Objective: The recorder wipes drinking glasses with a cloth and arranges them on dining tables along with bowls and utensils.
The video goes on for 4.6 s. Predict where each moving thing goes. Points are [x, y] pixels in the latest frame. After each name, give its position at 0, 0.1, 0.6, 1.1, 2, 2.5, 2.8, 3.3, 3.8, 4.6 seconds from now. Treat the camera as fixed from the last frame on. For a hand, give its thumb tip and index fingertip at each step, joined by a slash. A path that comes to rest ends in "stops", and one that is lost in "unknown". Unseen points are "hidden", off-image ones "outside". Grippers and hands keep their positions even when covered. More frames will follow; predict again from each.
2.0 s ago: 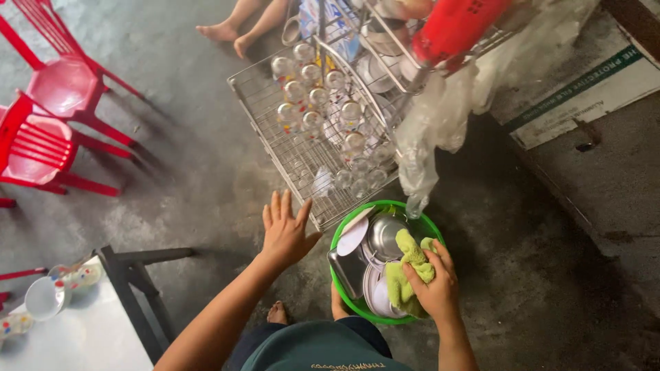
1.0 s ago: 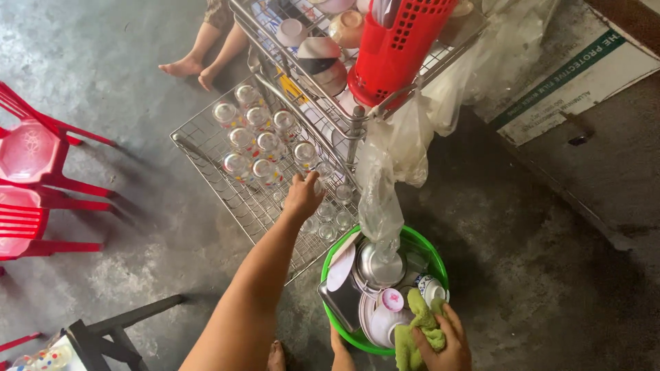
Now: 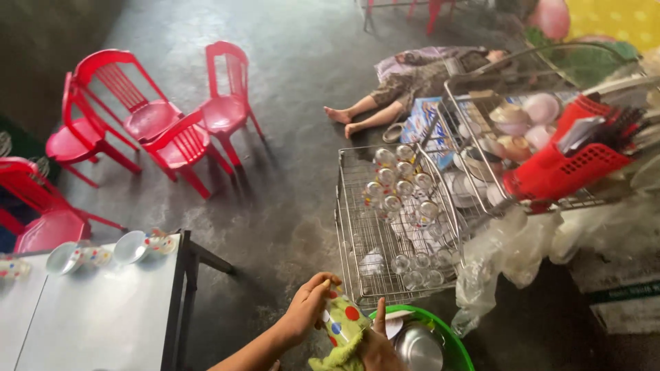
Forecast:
green cleaning cloth: [343, 345] [338, 344] [357, 326] [342, 336] [345, 329] [357, 322] [351, 324] [382, 288] [339, 289] [325, 315]
polka-dot drinking glass: [339, 314] [337, 322] [327, 345] [333, 323] [329, 319] [332, 327] [327, 323] [292, 275] [310, 286] [299, 303]
left hand: [326, 284]/[339, 284] [329, 289]/[335, 286] [326, 368]/[337, 305] [319, 280]/[337, 295] [307, 301]/[321, 297] [327, 338]/[318, 296] [315, 317]/[321, 294] [263, 267]/[299, 276] [292, 279]/[319, 286] [296, 287]/[313, 273]
right hand: [340, 353]/[335, 326] [331, 355]/[327, 320] [354, 338]/[366, 312] outside/[332, 364] [343, 331]/[334, 312] [356, 319]/[344, 303] [360, 345]/[343, 327] [360, 316]/[378, 281] [322, 307]/[343, 272] [314, 340]/[330, 294]

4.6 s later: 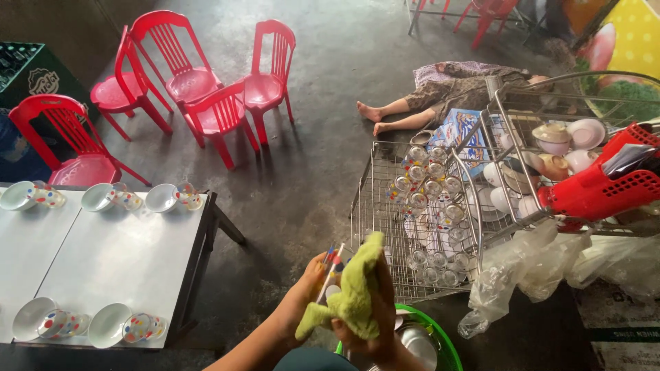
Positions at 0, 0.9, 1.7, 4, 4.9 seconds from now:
green cleaning cloth: [353, 292] [300, 300] [204, 283] hidden outside
polka-dot drinking glass: [334, 274] [291, 272] [202, 273] outside outside
left hand: [322, 263]/[336, 255] [279, 276]/[296, 240] [188, 271]/[215, 244] outside outside
right hand: [338, 314]/[360, 272] [306, 304]/[315, 272] [196, 307]/[201, 265] unknown

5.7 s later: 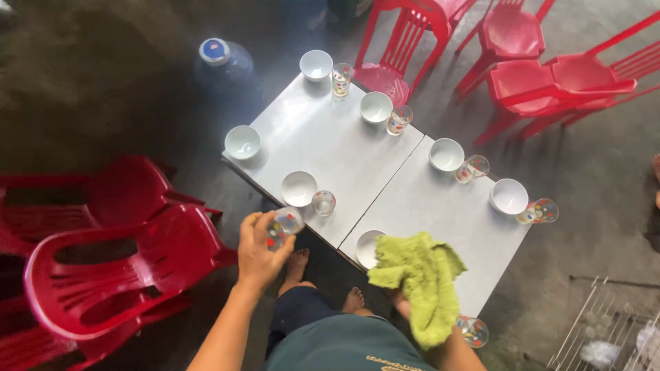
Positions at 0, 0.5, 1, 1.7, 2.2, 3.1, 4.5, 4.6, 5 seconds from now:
green cleaning cloth: [423, 280] [408, 268] [392, 254] [362, 230] [361, 236] [357, 253] outside outside outside
polka-dot drinking glass: [282, 227] [264, 190] [269, 180] [268, 178] [266, 176] [286, 167] [286, 167] [286, 167] hidden
left hand: [291, 240]/[271, 213] [264, 188]/[260, 166] [266, 178]/[267, 156] [267, 175]/[269, 155] [268, 174]/[270, 152] [281, 166]/[265, 139] [435, 362]/[462, 329] outside/[481, 340] outside/[513, 349]
right hand: [419, 275]/[397, 267] [420, 258]/[403, 252] unknown

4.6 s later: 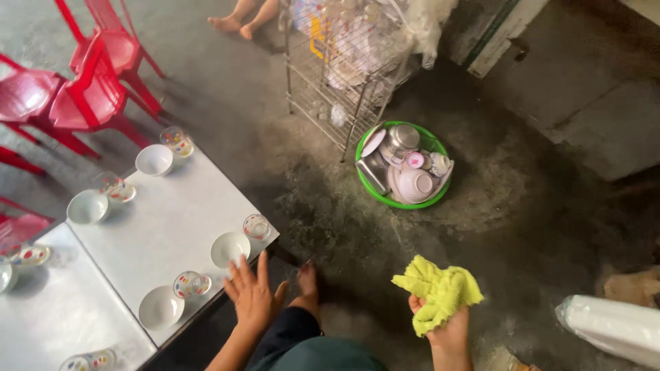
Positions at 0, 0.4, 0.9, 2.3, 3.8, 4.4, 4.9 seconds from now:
green cleaning cloth: [437, 291] [459, 251] [430, 181] outside outside outside [398, 30]
red plastic utensil holder: hidden hidden hidden outside outside outside [346, 49]
left hand: [286, 283]/[259, 249] [305, 251]/[282, 217] [320, 182]/[296, 155] [356, 65]/[335, 44] [346, 46]/[339, 35] [355, 63]/[341, 58] [340, 119]/[320, 119]
right hand: [459, 281]/[437, 271] [477, 239]/[457, 232] [437, 176]/[440, 172] outside outside outside [378, 32]/[371, 17]

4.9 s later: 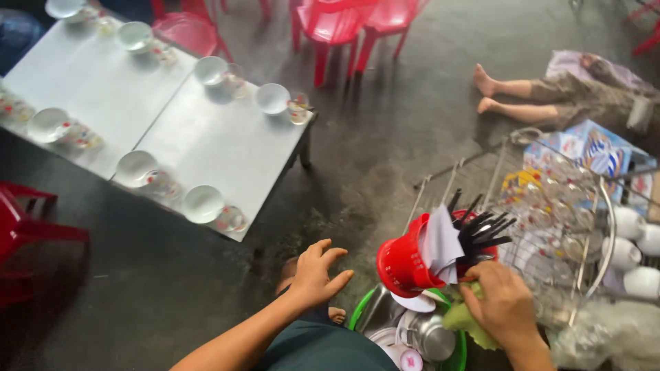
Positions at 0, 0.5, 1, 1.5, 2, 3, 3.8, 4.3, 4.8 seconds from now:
green cleaning cloth: [469, 317] [321, 237] [249, 169] [243, 136] [210, 121] [224, 145] stops
red plastic utensil holder: [425, 255] [293, 195] [223, 149] [213, 131] [186, 119] stops
white paper napkin: hidden hidden hidden hidden hidden [170, 131] [147, 145] [194, 185] [311, 236]
left hand: [349, 275]/[343, 252] [246, 245]/[238, 223] [168, 225]/[155, 215] [158, 235]/[142, 230] [174, 153]/[157, 131] [155, 126]/[155, 137] [123, 134]/[129, 138] [180, 177]/[181, 178] [235, 245]/[252, 214]
right hand: [463, 287]/[472, 274] [319, 216]/[321, 208] [239, 158]/[240, 151] [223, 140]/[222, 133] [184, 131]/[181, 125] [223, 137]/[241, 134] [196, 145]/[211, 138] [206, 178]/[210, 176] [319, 245]/[322, 243]

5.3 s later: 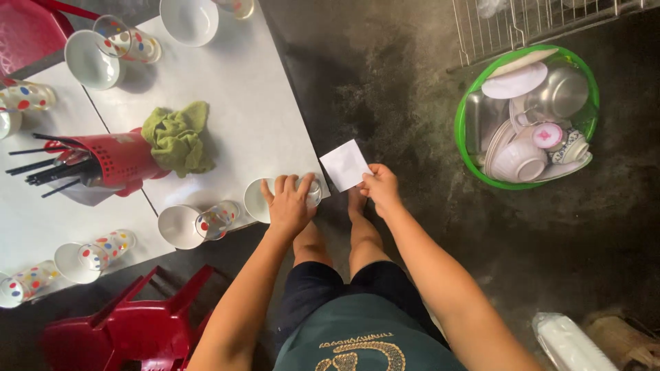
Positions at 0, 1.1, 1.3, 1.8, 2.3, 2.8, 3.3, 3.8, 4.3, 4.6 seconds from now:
white paper napkin: [345, 165] [311, 178] [312, 177] [310, 177] [313, 192] [313, 192] hidden hidden hidden hidden
left hand: [311, 209]/[312, 175] [316, 199]/[304, 161] [316, 199]/[305, 160] [317, 200]/[306, 162] [294, 214]/[264, 184] [216, 298]/[193, 295] [104, 259]/[98, 252] [86, 240]/[83, 230] [114, 223]/[86, 203] [114, 220]/[87, 200]
right hand: [364, 173]/[363, 168] [326, 185]/[328, 183] [326, 187]/[328, 184] [325, 185]/[328, 182] [346, 180]/[352, 174] [301, 178]/[307, 172] [115, 228]/[113, 221] [107, 210]/[104, 204] [123, 201]/[123, 197] [113, 208]/[113, 207]

